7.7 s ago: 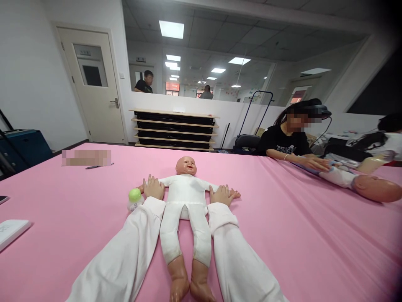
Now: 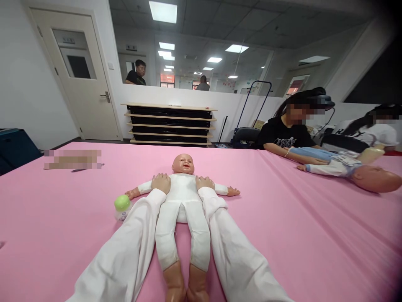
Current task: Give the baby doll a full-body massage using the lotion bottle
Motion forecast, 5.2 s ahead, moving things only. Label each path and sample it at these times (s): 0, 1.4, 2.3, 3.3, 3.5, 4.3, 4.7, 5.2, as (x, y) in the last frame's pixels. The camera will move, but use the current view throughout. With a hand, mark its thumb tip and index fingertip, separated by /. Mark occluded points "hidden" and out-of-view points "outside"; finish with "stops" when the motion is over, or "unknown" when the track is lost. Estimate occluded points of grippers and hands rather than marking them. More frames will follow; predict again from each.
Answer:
left hand: (168, 177)/(167, 176) (183, 208)/(190, 195) (165, 195)/(166, 185) (180, 218)/(185, 203) (180, 219)/(184, 203) (179, 218)/(185, 204) (180, 219)/(184, 203) (182, 250)/(193, 237)

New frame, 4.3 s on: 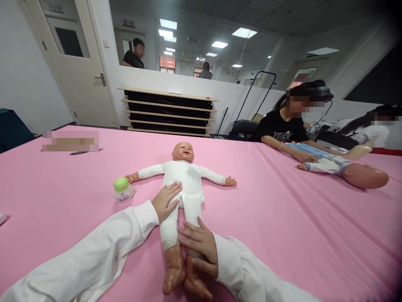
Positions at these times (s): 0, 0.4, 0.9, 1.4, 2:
left hand: (178, 200)/(183, 188) (178, 200)/(182, 187) (180, 226)/(190, 215) (189, 293)/(201, 290) (181, 227)/(190, 210)
right hand: (192, 261)/(178, 238) (187, 197)/(181, 183) (189, 196)/(181, 188) stops

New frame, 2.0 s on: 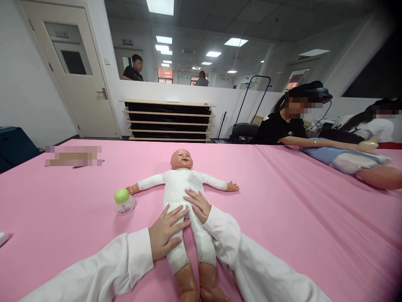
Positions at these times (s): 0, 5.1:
left hand: (183, 239)/(192, 221) (152, 174)/(136, 173)
right hand: (191, 205)/(183, 198) (217, 171)/(217, 169)

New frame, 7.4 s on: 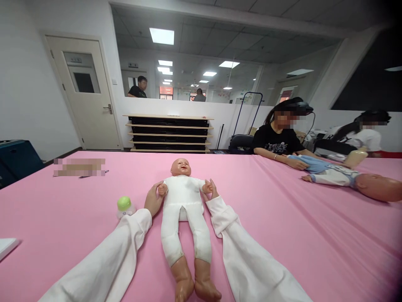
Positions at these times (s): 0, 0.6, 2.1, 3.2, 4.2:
left hand: (164, 191)/(163, 183) (166, 172)/(163, 168) (165, 191)/(165, 183) (167, 174)/(162, 167) (167, 188)/(167, 179)
right hand: (202, 185)/(208, 177) (200, 174)/(199, 167) unknown

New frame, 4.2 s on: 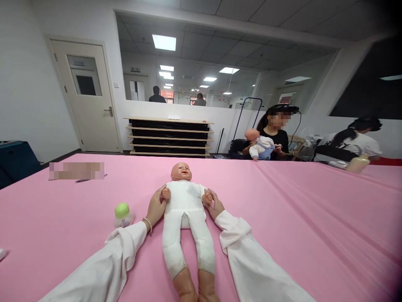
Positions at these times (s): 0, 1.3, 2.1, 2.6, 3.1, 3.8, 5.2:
left hand: (167, 195)/(167, 186) (169, 184)/(162, 173) (166, 195)/(167, 187) (167, 177)/(162, 169) (165, 178)/(158, 170) (162, 205)/(167, 197) (167, 179)/(166, 173)

